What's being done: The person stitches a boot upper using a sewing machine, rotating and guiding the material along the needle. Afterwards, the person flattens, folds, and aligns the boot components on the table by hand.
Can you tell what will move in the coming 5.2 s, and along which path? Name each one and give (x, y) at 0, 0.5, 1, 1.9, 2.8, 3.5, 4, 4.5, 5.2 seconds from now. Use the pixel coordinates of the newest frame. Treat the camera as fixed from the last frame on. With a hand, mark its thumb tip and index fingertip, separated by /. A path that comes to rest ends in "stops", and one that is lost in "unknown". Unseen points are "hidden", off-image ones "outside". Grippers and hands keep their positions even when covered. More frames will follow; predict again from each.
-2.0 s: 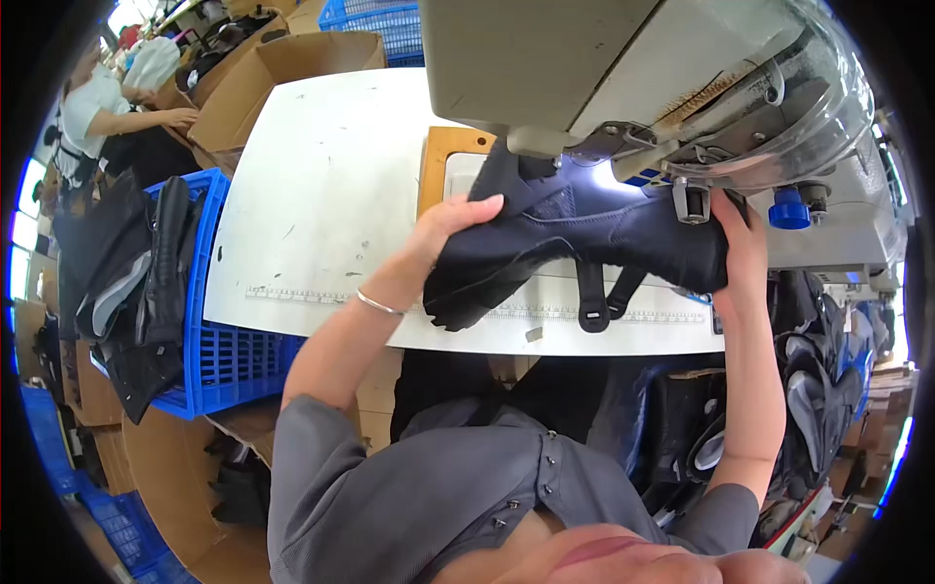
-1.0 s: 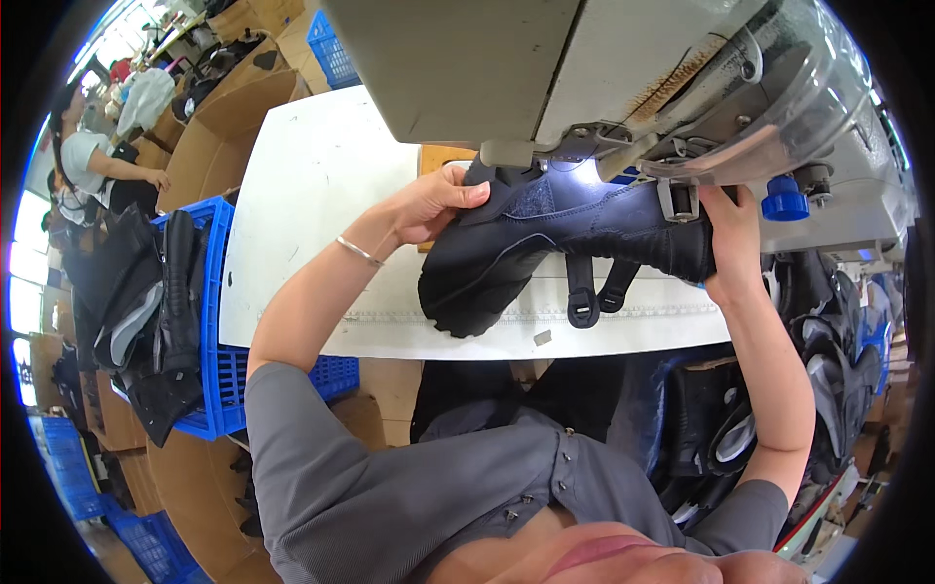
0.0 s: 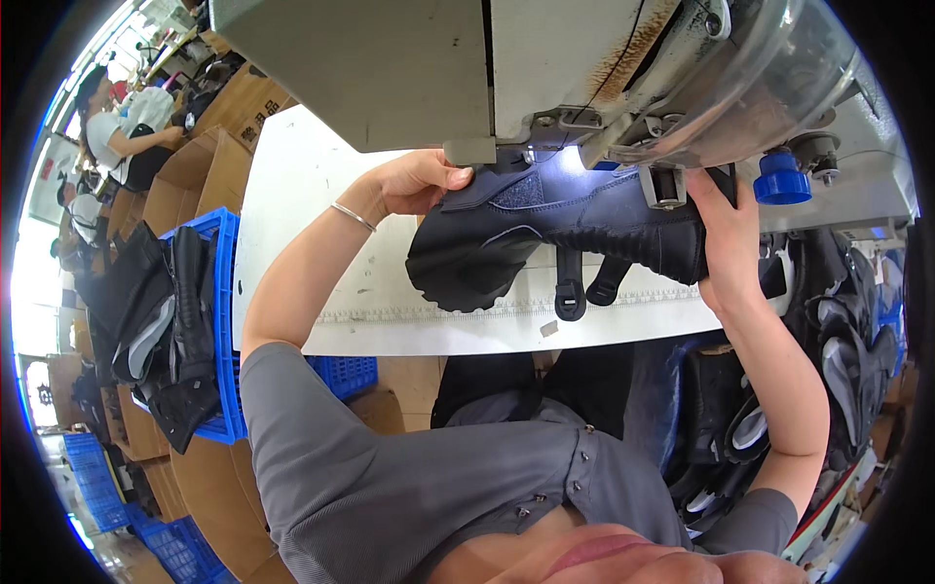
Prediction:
left hand: (476, 171)/(496, 165) (481, 177)/(473, 162) (481, 174)/(472, 164) (481, 170)/(472, 156) (479, 172)/(473, 169) (483, 171)/(504, 166) (484, 177)/(485, 150) (496, 198)/(466, 232) (502, 197)/(520, 206)
right hand: (689, 164)/(685, 153) (683, 161)/(678, 157) (679, 156)/(675, 149) (680, 157)/(684, 161) (677, 146)/(671, 137) (621, 219)/(600, 195) (618, 212)/(596, 188) (644, 174)/(622, 166) (582, 190)/(561, 184)

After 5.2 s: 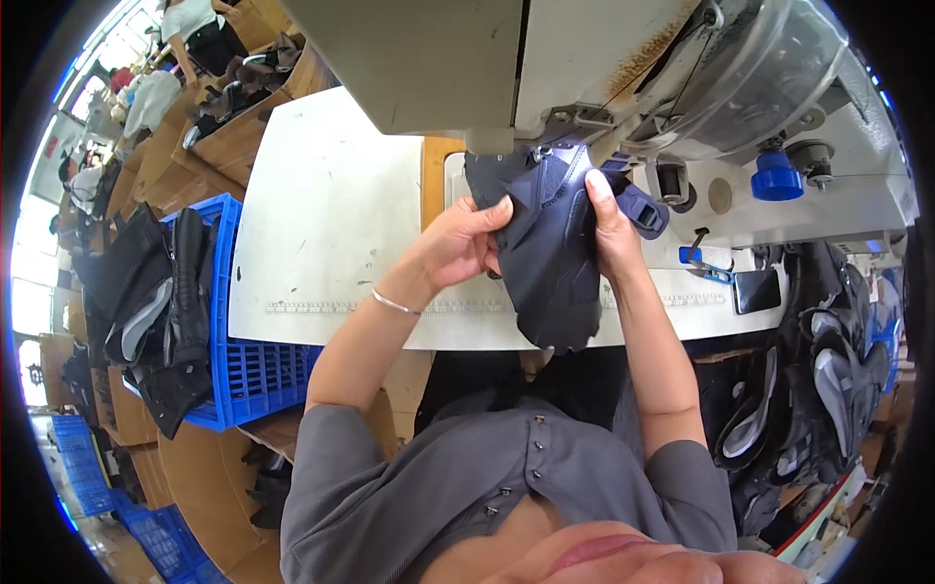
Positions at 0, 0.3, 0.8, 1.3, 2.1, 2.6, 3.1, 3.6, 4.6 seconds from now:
black boot upper with buckle straps: (555, 212) (552, 211) (550, 213) (547, 208) (549, 206) (551, 199) (553, 195) (556, 188) (537, 177)
left hand: (508, 194)/(524, 205) (518, 200)/(511, 220) (517, 203)/(499, 235) (518, 195)/(498, 231) (517, 189)/(514, 204) (520, 179)/(514, 202) (515, 164)/(515, 168) (512, 160)/(519, 167) (510, 172)/(513, 176)
right hand: (584, 193)/(563, 187) (571, 181)/(572, 174) (579, 174)/(574, 167) (582, 172)/(576, 166) (586, 159)/(570, 149) (573, 165)/(572, 157) (594, 149)/(574, 163) (589, 153)/(582, 140) (599, 223)/(582, 193)

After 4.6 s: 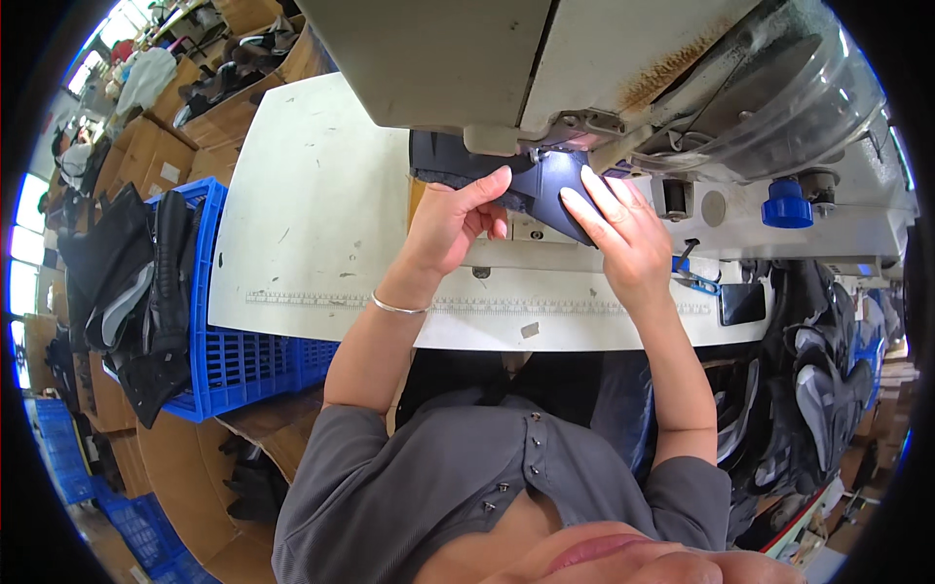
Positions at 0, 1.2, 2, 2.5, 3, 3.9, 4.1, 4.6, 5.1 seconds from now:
black boot upper with buckle straps: (533, 178) (524, 173) (519, 159) (429, 230) (436, 247) (557, 270) (555, 268) (551, 267) (548, 258)
left hand: (506, 172)/(508, 176) (464, 160)/(469, 168) (462, 145)/(476, 165) (388, 233)/(385, 153) (381, 285)/(385, 197) (592, 469)/(578, 366) (591, 474)/(575, 361) (579, 478)/(566, 354) (574, 475)/(571, 340)
right hand: (592, 229)/(577, 197) (601, 225)/(574, 190) (603, 207)/(606, 194) (551, 226)/(544, 221) (527, 232)/(527, 242) (580, 169)/(578, 157) (582, 171)/(571, 159) (572, 177)/(576, 148) (575, 184)/(588, 133)

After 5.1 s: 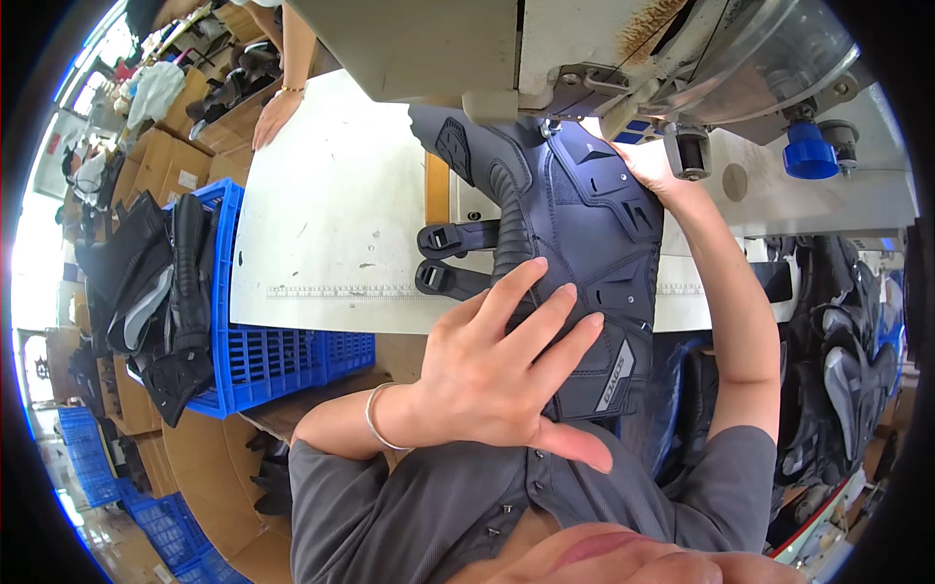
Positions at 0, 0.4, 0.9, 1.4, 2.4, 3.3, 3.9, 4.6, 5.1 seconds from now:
black boot upper with buckle straps: (567, 237) (560, 233) (526, 237) (510, 232) (502, 218) (491, 200) (485, 160) stops
left hand: (597, 464)/(592, 319) (568, 448)/(566, 304) (424, 345)/(459, 275) (532, 364)/(522, 318) (528, 339)/(526, 279) (513, 298)/(515, 218) (467, 171)/(483, 151) (494, 180)/(505, 168) (499, 189)/(511, 183)
right hand: (592, 162)/(602, 110) (587, 162)/(596, 119) (594, 158)/(596, 154) (606, 165)/(603, 168) (611, 152)/(606, 146) (617, 141)/(619, 129) (801, 233)/(798, 217) unknown

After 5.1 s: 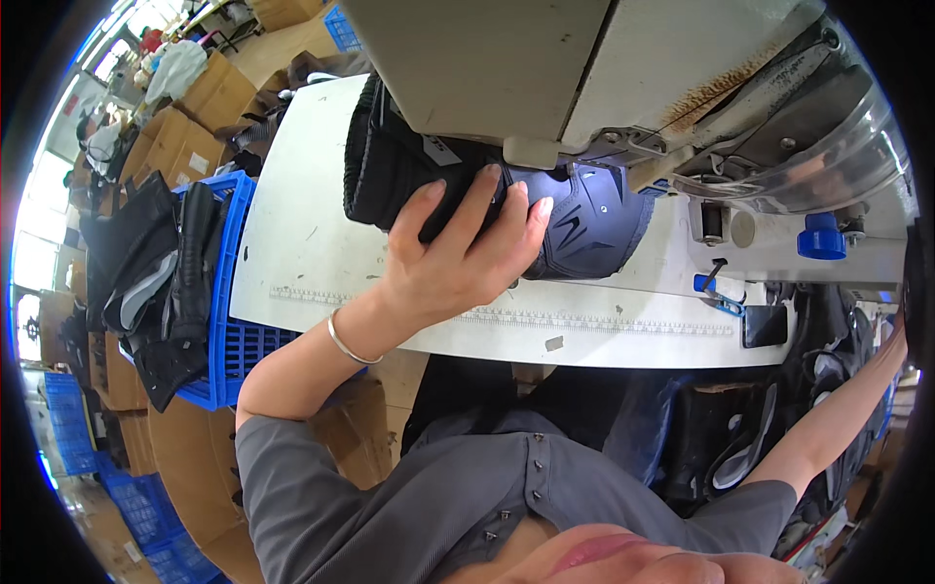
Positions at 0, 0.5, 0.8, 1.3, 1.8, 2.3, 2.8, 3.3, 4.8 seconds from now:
black boot upper with buckle straps: (501, 190) (501, 190) (499, 190) (499, 190) (505, 185) (502, 182) (504, 177) (509, 178) (429, 263)
left hand: (518, 222)/(531, 217) (514, 215)/(532, 212) (511, 213)/(533, 208) (509, 210)/(532, 202) (499, 217)/(530, 192) (501, 205)/(528, 185) (504, 200)/(533, 177) (503, 197)/(526, 177) (485, 335)/(434, 290)

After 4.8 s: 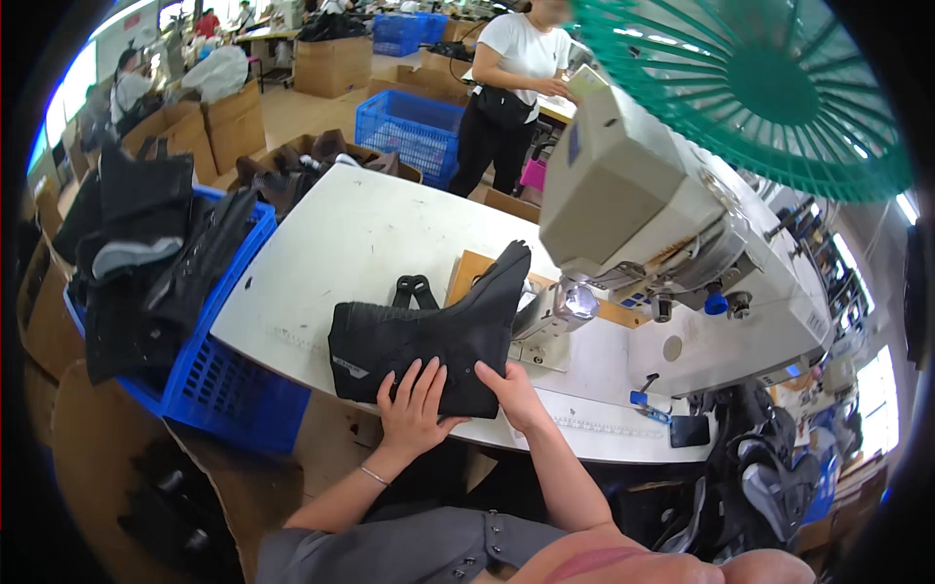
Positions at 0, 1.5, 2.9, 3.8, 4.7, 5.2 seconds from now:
black boot upper with buckle straps: (435, 347) (464, 342) (481, 330) (490, 322) (485, 317) (483, 318)
left hand: (468, 416)/(439, 369) (446, 380)/(478, 350) (499, 393)/(492, 348) (502, 399)/(505, 364) (490, 397)/(511, 375) (487, 395)/(510, 375)
right hand: (474, 366)/(466, 365) (533, 343)/(517, 354) (550, 341)/(538, 350) (555, 367)/(550, 350) stops

